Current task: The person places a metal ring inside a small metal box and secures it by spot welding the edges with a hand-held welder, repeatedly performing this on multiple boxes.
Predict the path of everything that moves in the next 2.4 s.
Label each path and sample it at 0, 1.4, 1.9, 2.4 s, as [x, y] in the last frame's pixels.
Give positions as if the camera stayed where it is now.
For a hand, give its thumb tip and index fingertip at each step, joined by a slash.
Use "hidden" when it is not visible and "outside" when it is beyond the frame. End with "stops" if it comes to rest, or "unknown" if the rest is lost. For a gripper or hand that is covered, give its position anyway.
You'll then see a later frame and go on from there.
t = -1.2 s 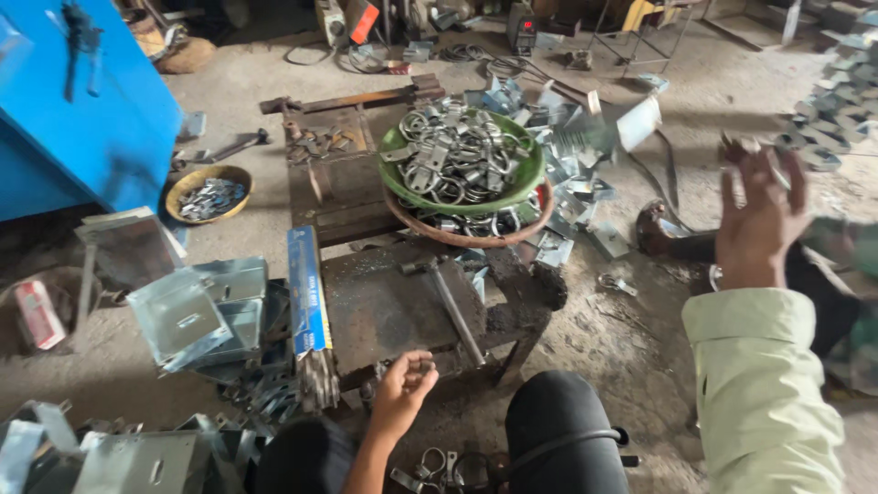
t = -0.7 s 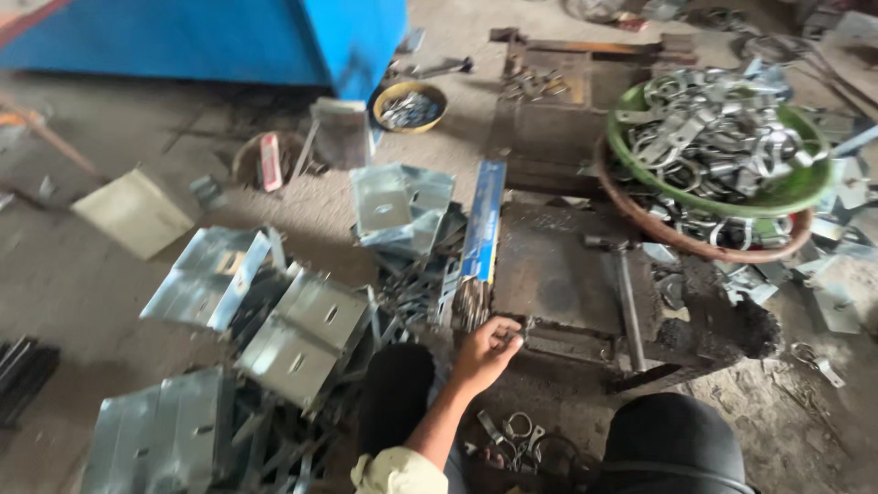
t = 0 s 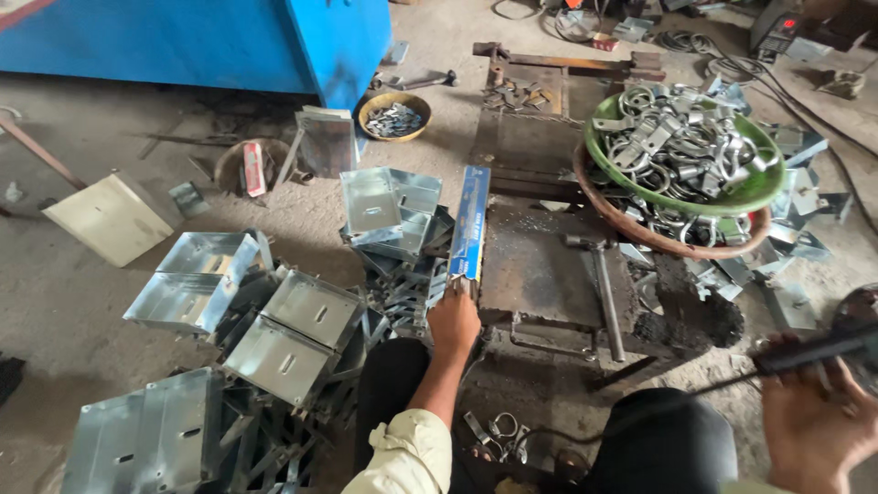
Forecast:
red and black welding electrode holder: [812, 351] [591, 350] [580, 338] [571, 349]
thin welding rod: hidden [533, 375] [515, 425] [525, 429]
left hand: [469, 299]/[462, 289] [530, 391]/[534, 382] [537, 371]/[550, 352] [534, 375]/[541, 359]
right hand: [847, 390]/[815, 376] [573, 379]/[586, 362] [585, 371]/[600, 349] [579, 381]/[591, 356]

